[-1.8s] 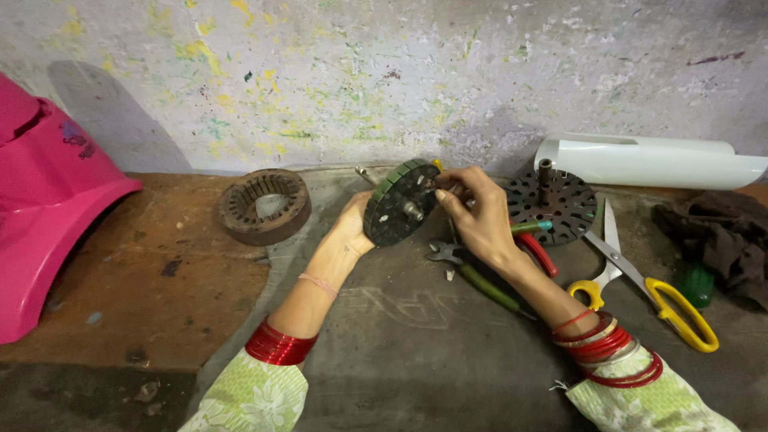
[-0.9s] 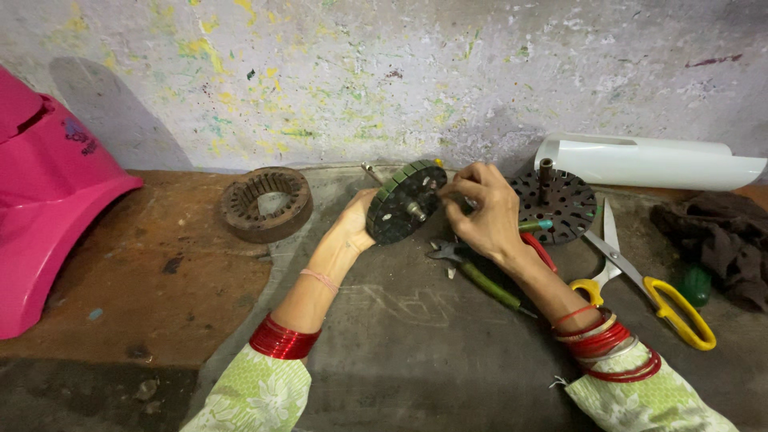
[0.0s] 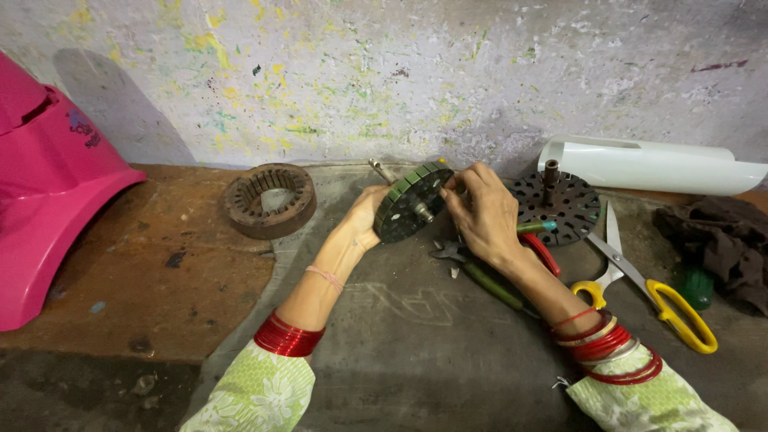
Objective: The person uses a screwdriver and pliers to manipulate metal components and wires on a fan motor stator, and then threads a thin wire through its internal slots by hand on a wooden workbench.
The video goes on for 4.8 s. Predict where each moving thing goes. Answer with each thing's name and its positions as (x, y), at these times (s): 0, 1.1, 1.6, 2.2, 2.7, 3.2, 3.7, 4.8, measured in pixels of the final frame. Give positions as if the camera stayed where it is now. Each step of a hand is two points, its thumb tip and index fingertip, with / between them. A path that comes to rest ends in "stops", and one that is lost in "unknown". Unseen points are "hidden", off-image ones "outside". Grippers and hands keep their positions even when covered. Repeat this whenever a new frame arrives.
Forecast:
left hand: (396, 189)/(406, 192) (401, 185)/(410, 192) (398, 187)/(404, 191) (398, 185)/(408, 192) (403, 183)/(414, 191) (400, 182)/(410, 188) (367, 151)/(368, 184) (423, 177)/(422, 172)
right hand: (444, 193)/(453, 188) (448, 191)/(459, 190) (455, 187)/(461, 184) (449, 191)/(454, 183) (452, 191)/(458, 181) (454, 194)/(458, 187) (457, 183)/(456, 162) (447, 196)/(455, 182)

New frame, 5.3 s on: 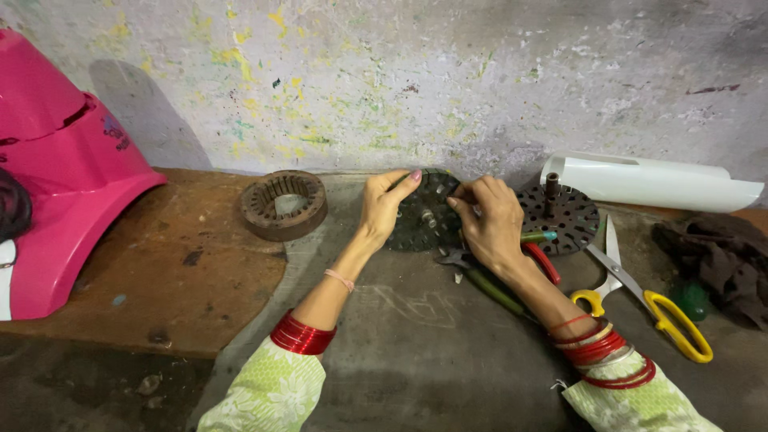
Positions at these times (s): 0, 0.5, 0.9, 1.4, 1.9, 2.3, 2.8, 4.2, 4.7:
left hand: (418, 175)/(422, 184) (414, 175)/(420, 163) (417, 175)/(417, 157) (419, 182)/(424, 178) (415, 177)/(425, 185) (417, 190)/(425, 181) (417, 203)/(417, 194) (418, 216)/(425, 203) (423, 196)/(427, 188)
right hand: (450, 200)/(461, 197) (457, 198)/(458, 182) (464, 199)/(464, 177) (448, 202)/(461, 188) (462, 197)/(470, 191) (464, 200)/(468, 193) (455, 207)/(463, 200) (451, 206)/(466, 197) (465, 196)/(478, 193)

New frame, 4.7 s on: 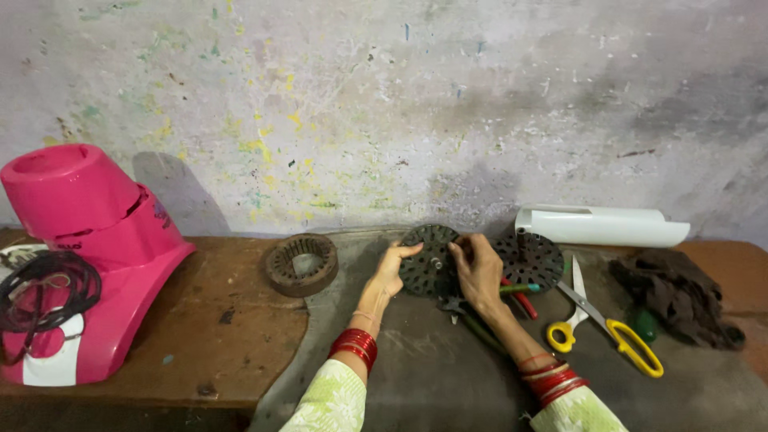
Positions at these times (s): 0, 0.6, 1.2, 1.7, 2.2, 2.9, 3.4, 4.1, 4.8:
green-handled cutting pliers: (472, 317) (472, 317) (472, 317) (472, 317) (483, 308) (479, 274) (466, 271) (475, 284) (462, 287)
left hand: (419, 245)/(421, 237) (419, 251)/(409, 238) (414, 256)/(419, 246) (407, 256)/(395, 243) (420, 256)/(399, 242) (410, 243)/(410, 235) (409, 246)/(411, 228) (409, 242)/(406, 233) (413, 241)/(420, 238)
right hand: (452, 245)/(461, 242) (463, 247)/(464, 245) (452, 259)/(453, 252) (463, 328)/(467, 294) (501, 332)/(494, 314) (490, 291)/(481, 282) (489, 298)/(483, 281) (484, 313)/(471, 275) (469, 304)/(467, 298)

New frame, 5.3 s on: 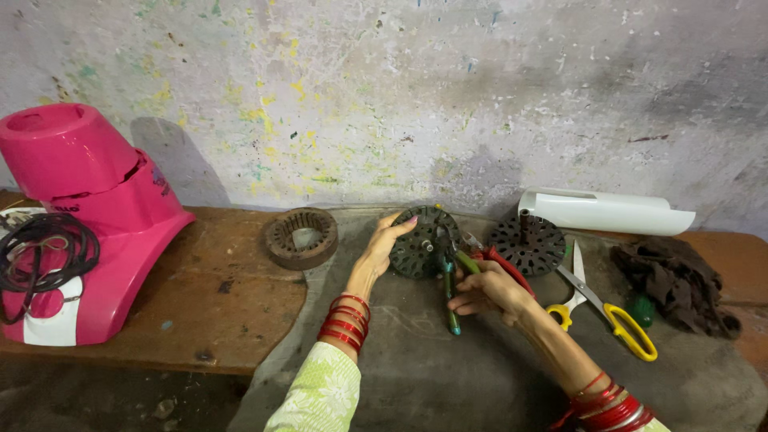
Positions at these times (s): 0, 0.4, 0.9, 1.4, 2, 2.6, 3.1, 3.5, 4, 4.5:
green-handled cutting pliers: (458, 266) (456, 264) (451, 269) (443, 267) (437, 270) (442, 268) (441, 267) (444, 269) stops
right hand: (464, 281)/(460, 278) (455, 279)/(459, 273) (449, 281)/(443, 275) (435, 265)/(437, 277) (439, 265)/(419, 279) (441, 263)/(424, 278) (442, 262)/(425, 276) (440, 263)/(429, 278) (433, 269)/(443, 278) (444, 263)/(440, 278)

